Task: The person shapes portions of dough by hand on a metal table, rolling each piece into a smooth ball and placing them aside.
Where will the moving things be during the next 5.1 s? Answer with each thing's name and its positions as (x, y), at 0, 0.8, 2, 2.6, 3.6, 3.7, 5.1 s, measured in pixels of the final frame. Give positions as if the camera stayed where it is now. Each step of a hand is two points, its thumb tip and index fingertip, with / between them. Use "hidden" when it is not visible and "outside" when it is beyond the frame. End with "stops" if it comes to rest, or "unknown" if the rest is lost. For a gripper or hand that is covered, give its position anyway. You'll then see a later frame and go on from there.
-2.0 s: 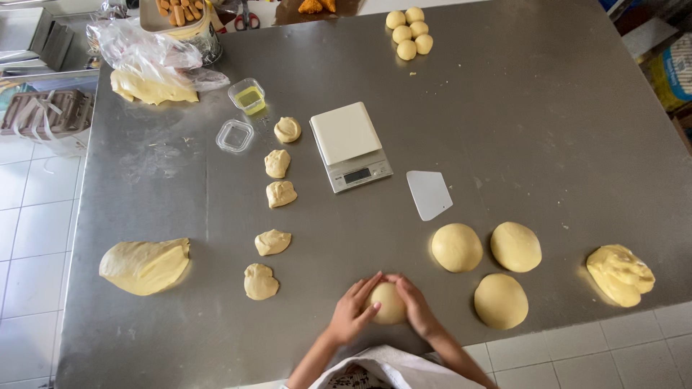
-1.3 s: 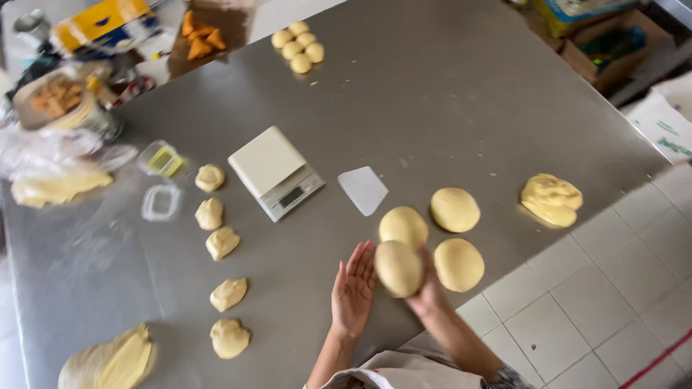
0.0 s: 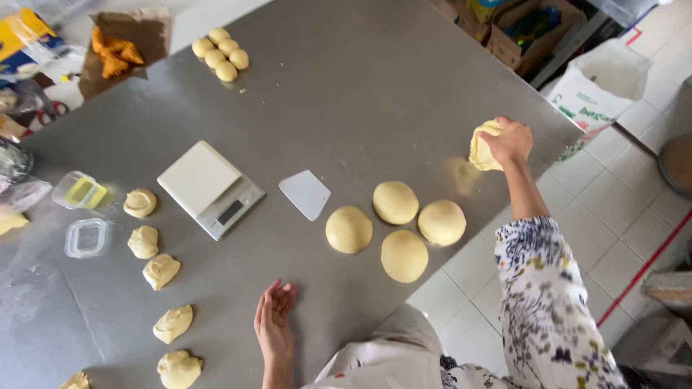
large yellow dough portion: (488, 146) (232, 289) (266, 278) (271, 286) (284, 309) (280, 287) (298, 319)
left hand: (265, 295)/(279, 281) (277, 311)/(215, 288) (196, 326)/(184, 306) (257, 273)/(254, 259) (249, 322)/(260, 298) (259, 303)/(272, 281) (271, 313)/(262, 296)
right hand: (473, 140)/(485, 124) (277, 277)/(261, 261) (255, 288)/(262, 280) (274, 266)/(267, 253) (303, 275)/(288, 274) (285, 251)/(273, 254) (316, 275)/(299, 275)

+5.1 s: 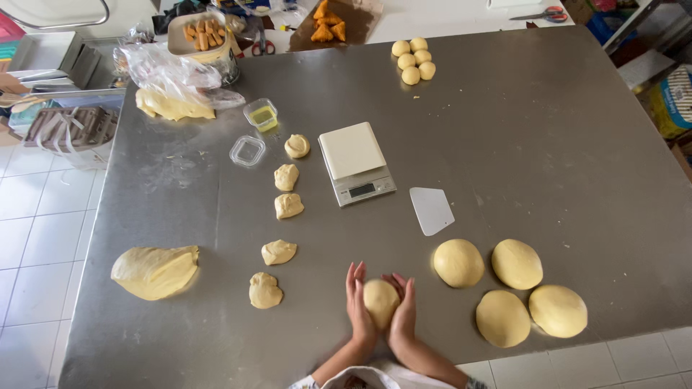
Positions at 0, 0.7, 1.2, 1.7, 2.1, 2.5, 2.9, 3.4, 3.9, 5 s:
large yellow dough portion: (379, 301) (384, 243) (384, 314) (373, 255) (378, 271) (384, 310) (373, 244) (374, 261) (382, 288) (382, 299)
left hand: (363, 282)/(357, 264) (377, 224)/(381, 212) (384, 321)/(371, 291) (348, 252)/(345, 239) (364, 251)/(374, 242) (363, 300)/(370, 281) (345, 241)/(349, 229) (360, 245)/(369, 239) (356, 277)/(354, 258) (362, 285)/(367, 267)
right hand: (414, 273)/(394, 265) (394, 221)/(384, 216) (397, 312)/(397, 289) (403, 227)/(393, 209) (389, 249)/(378, 249) (413, 298)/(397, 279) (404, 214)/(388, 199) (387, 241)/(373, 243) (417, 274)/(401, 256) (398, 285)/(386, 269)

